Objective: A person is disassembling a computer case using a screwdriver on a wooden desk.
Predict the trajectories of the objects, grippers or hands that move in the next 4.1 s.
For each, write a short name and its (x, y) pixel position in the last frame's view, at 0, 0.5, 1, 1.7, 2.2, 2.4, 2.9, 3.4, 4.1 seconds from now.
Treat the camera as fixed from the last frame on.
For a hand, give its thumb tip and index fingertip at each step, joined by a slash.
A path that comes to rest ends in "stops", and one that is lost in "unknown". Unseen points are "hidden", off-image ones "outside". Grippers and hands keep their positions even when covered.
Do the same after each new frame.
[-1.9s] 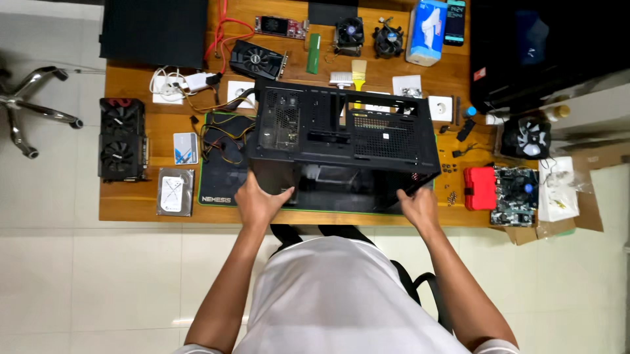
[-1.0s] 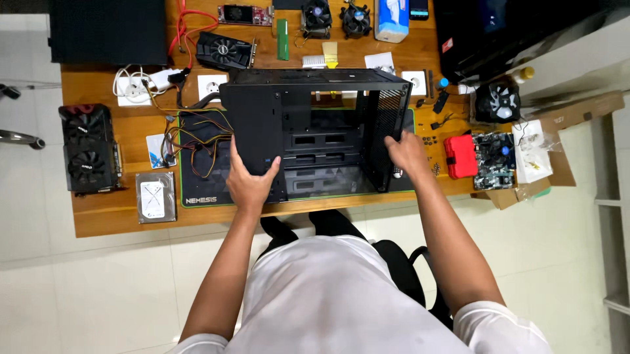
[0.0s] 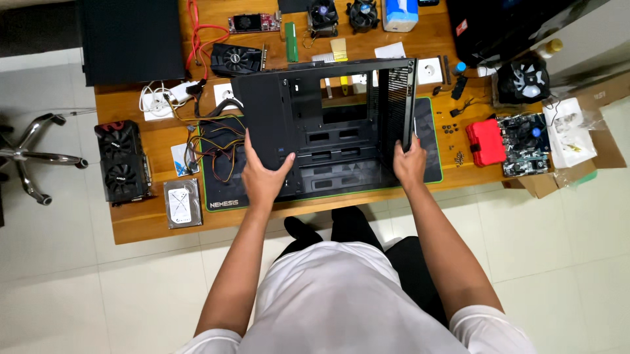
black computer case: (326, 128) (328, 138) (324, 149) (331, 142) (334, 140) (332, 141) (329, 142) (337, 140) (342, 134)
left hand: (291, 156)/(244, 131) (292, 173)/(249, 147) (290, 179)/(249, 158) (292, 167)/(254, 151) (274, 168)/(258, 158) (269, 166)/(259, 158) (274, 166)/(258, 153) (312, 150)/(299, 132) (307, 141)/(303, 128)
right hand: (399, 142)/(402, 139) (399, 156)/(404, 149) (396, 162)/(402, 154) (400, 153)/(407, 145) (404, 154)/(412, 148) (402, 152)/(412, 145) (401, 149)/(413, 144) (406, 137)/(407, 141) (404, 134)/(407, 136)

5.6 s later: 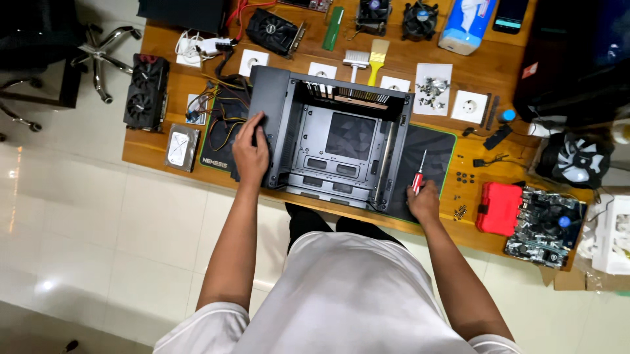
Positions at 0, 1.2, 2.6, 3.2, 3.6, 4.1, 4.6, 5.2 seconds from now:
black computer case: (327, 138) (327, 138) (327, 138) (327, 138) (327, 138) (327, 138) (331, 131) (327, 119)
left hand: (258, 129)/(263, 114) (272, 170)/(242, 142) (280, 198)/(246, 140) (281, 196)/(247, 141) (281, 195)/(247, 141) (324, 208)/(326, 193) (340, 198)/(344, 198) (346, 167)/(348, 166)
right hand: (409, 187)/(420, 185) (408, 189)/(420, 185) (409, 189)/(421, 186) (407, 190)/(419, 187) (407, 189)/(419, 187) (406, 190)/(419, 187) (404, 207)/(410, 191) (373, 211)/(385, 185)

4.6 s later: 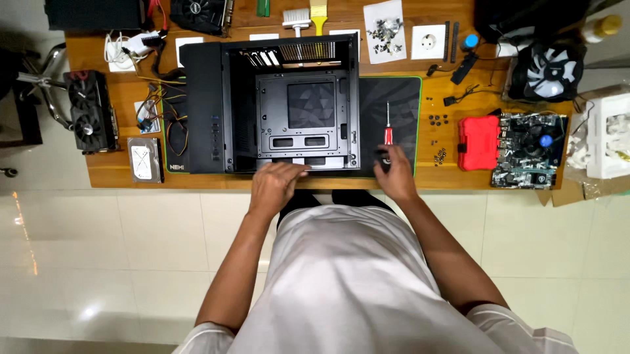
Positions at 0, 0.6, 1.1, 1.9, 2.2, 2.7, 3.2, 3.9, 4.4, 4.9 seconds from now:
black computer case: (272, 106) (264, 94) (261, 97) (262, 106) (269, 107) (271, 108) (273, 113) (274, 118) (273, 126) (285, 120)
left hand: (305, 174)/(308, 173) (293, 142)/(296, 141) (287, 109)/(292, 108) (273, 154)/(275, 154) (280, 173)/(279, 175) (286, 173)/(286, 176) (288, 182)/(289, 180) (194, 145)/(196, 149) (191, 160)/(192, 156) (197, 154)/(196, 153)
right hand: (378, 166)/(380, 148) (348, 177)/(355, 148) (348, 166)/(359, 141) (343, 176)/(352, 154) (335, 178)/(348, 161) (341, 175)/(351, 168) (367, 115)/(366, 110) (349, 138)/(354, 100) (349, 144)/(358, 105) (358, 139)/(368, 103)

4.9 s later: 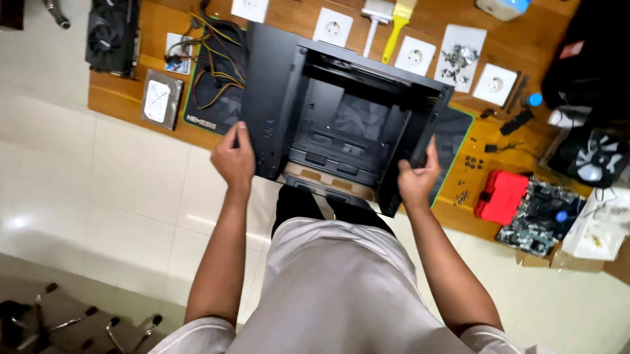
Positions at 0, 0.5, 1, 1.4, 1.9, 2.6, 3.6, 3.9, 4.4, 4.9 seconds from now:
left hand: (242, 124)/(239, 122) (250, 116)/(249, 114) (227, 148)/(230, 138) (231, 147)/(226, 135) (233, 141)/(224, 130) (221, 142)/(217, 135) (161, 104)/(157, 89) (159, 105)/(162, 94) (199, 91)/(205, 78) (263, 140)/(278, 122)
right hand: (405, 161)/(431, 131) (410, 152)/(437, 121) (445, 145)/(439, 139) (416, 170)/(423, 163) (411, 174)/(425, 161) (413, 168)/(417, 161) (386, 149)/(391, 134) (379, 151)/(386, 137) (384, 152)/(390, 141) (395, 158)/(404, 145)

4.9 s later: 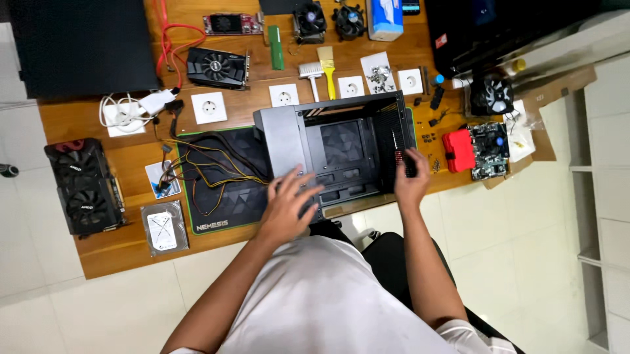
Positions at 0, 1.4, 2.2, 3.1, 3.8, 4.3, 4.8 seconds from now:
black computer case: (335, 157) (335, 158) (335, 155) (349, 153) (350, 147) (356, 148) (337, 152)
left hand: (315, 204)/(321, 184) (287, 214)/(274, 191) (294, 227)/(273, 203) (283, 176)/(264, 167) (281, 166)/(262, 159) (297, 176)/(271, 164) (282, 217)/(260, 194)
right hand: (401, 164)/(404, 152) (407, 182)/(405, 181) (412, 181)/(410, 193) (442, 131)/(436, 150) (441, 136)/(435, 137) (439, 136)/(435, 135) (398, 160)/(411, 152)

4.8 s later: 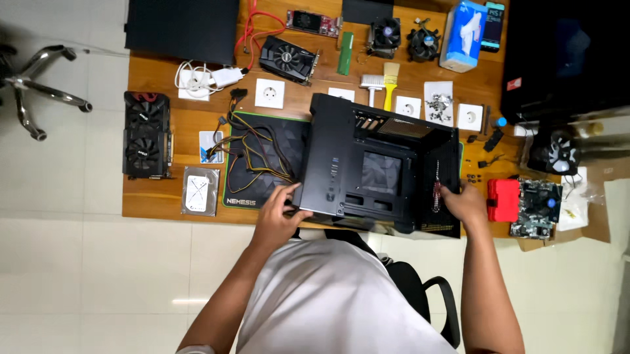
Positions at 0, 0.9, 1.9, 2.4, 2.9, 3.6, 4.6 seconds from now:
black computer case: (379, 165) (380, 187) (402, 150) (397, 160) (397, 182) (388, 175) (391, 171)
left hand: (312, 211)/(298, 183) (349, 165)/(310, 131) (356, 184)/(301, 150) (330, 197)/(309, 176) (331, 200)/(317, 196) (326, 141)/(325, 130) (336, 126)/(325, 136)
right hand: (439, 189)/(454, 185) (439, 174)/(448, 173) (470, 179)/(474, 172) (449, 204)/(455, 205) (441, 217)/(450, 212) (443, 195)/(454, 184) (428, 200)/(431, 202)

